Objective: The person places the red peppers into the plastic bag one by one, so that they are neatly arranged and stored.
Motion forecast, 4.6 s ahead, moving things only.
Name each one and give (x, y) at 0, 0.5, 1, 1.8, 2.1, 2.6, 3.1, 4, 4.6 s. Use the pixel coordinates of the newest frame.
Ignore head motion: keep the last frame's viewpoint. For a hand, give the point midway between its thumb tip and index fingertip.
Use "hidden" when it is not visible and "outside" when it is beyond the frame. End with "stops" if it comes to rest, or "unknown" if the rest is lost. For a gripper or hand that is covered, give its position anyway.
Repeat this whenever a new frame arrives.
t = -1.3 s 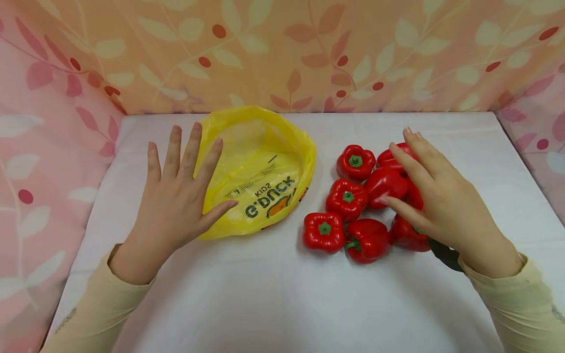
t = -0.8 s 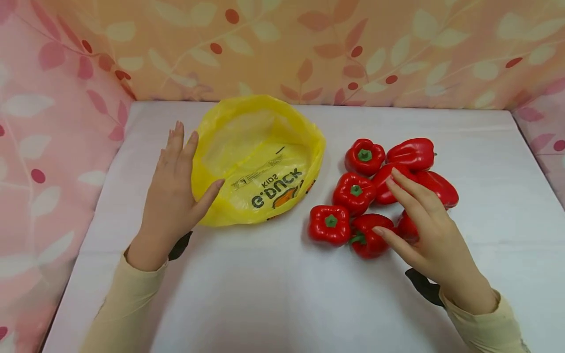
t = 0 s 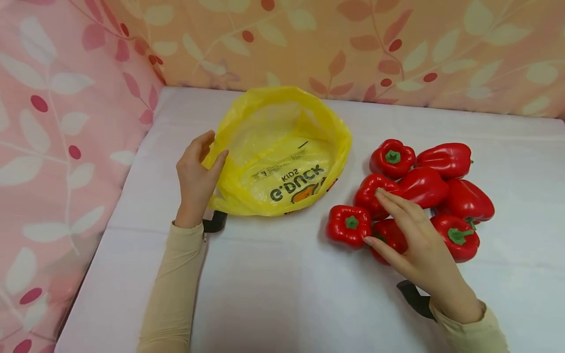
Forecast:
red bell pepper: (349, 227) (349, 227) (343, 222) (333, 224) (332, 226) (333, 226) (317, 215) (257, 167) (243, 143)
right hand: (372, 220) (363, 223) (350, 224) (340, 230) (338, 232) (340, 229) (324, 221) (263, 171) (246, 145)

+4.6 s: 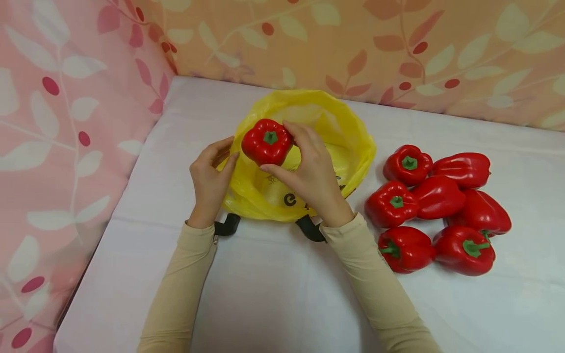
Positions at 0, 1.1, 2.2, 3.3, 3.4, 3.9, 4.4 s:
right hand: (270, 145) (263, 148) (268, 151) (269, 149) (270, 148) (293, 155) (336, 167)

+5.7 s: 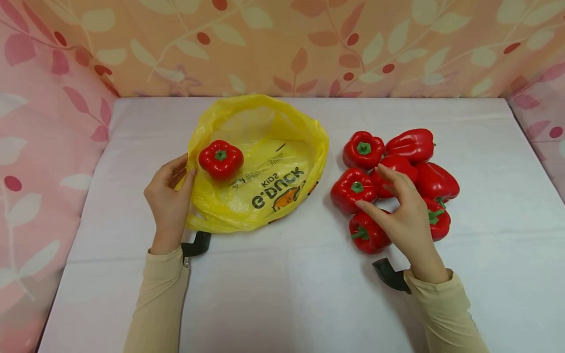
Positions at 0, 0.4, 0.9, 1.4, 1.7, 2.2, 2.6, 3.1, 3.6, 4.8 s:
red bell pepper: (354, 190) (354, 190) (353, 191) (353, 191) (353, 191) (354, 191) (355, 190) (358, 188) (360, 187) (286, 199)
right hand: (367, 184) (363, 187) (361, 188) (359, 193) (360, 193) (360, 193) (361, 193) (365, 191) (367, 191) (295, 203)

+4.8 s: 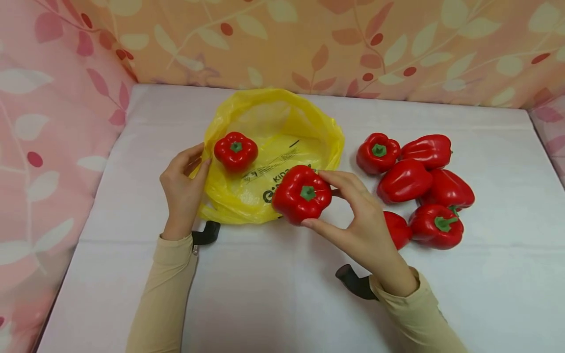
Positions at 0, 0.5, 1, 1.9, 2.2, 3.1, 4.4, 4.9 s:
red bell pepper: (302, 194) (265, 183) (257, 183) (253, 183) (250, 184) stops
right hand: (310, 199) (268, 186) (257, 184) (256, 186) (254, 187) (253, 185) (306, 177) (346, 173)

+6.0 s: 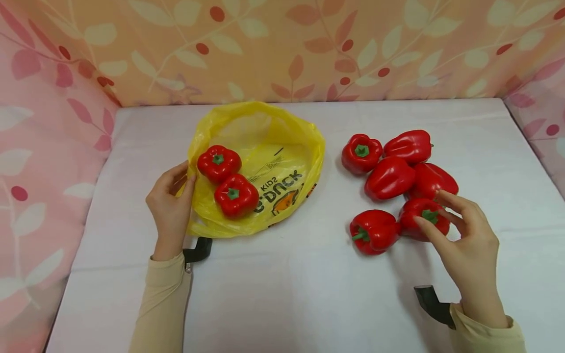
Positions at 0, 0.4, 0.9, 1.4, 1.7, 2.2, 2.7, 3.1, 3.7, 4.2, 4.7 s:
red bell pepper: (424, 219) (424, 219) (424, 219) (424, 218) (424, 218) (424, 218) (424, 220) (428, 219) (425, 204) (401, 191) (363, 189)
right hand: (430, 207) (439, 208) (438, 211) (436, 214) (436, 216) (434, 216) (434, 216) (440, 213) (438, 199) (411, 187) (371, 188)

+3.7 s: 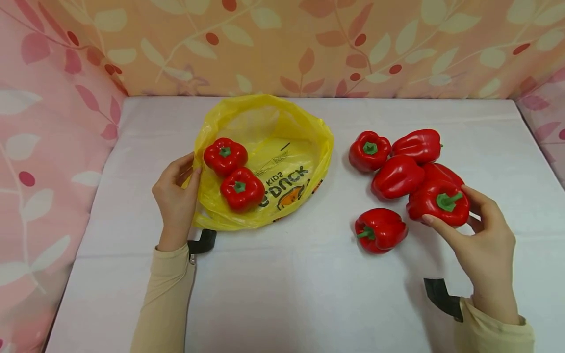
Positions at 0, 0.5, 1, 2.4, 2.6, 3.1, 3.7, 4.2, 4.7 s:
red bell pepper: (438, 204) (416, 190) (379, 187) (286, 154) (276, 149) (262, 138) (264, 144) (264, 144) (259, 139)
right hand: (446, 200) (420, 187) (380, 186) (284, 152) (274, 146) (259, 133) stops

